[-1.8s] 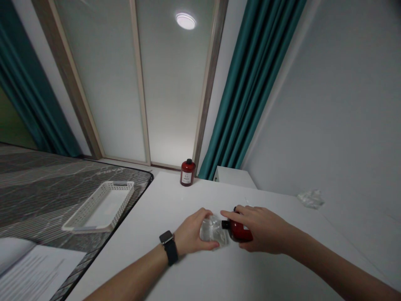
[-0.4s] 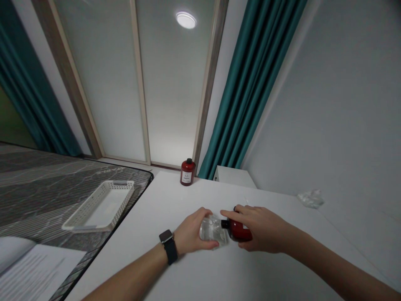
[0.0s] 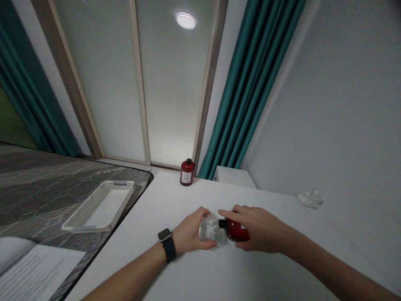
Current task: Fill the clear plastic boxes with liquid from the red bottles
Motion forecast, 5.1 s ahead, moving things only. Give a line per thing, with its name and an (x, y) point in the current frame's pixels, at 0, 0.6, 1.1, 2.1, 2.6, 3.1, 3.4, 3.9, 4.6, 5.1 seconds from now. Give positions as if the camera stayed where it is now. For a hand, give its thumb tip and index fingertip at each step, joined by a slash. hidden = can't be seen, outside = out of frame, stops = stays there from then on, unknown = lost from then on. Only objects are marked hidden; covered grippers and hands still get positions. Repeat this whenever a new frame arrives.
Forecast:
red bottle with open black neck: (237, 227) (233, 225) (233, 218) (236, 218) (235, 218) (235, 217) (236, 216) (238, 214) stops
right hand: (242, 243)/(219, 214) (236, 241)/(217, 212) (230, 233)/(231, 202) (234, 229)/(232, 205) (231, 226)/(230, 204) (237, 223)/(226, 207) (237, 223)/(225, 208) stops

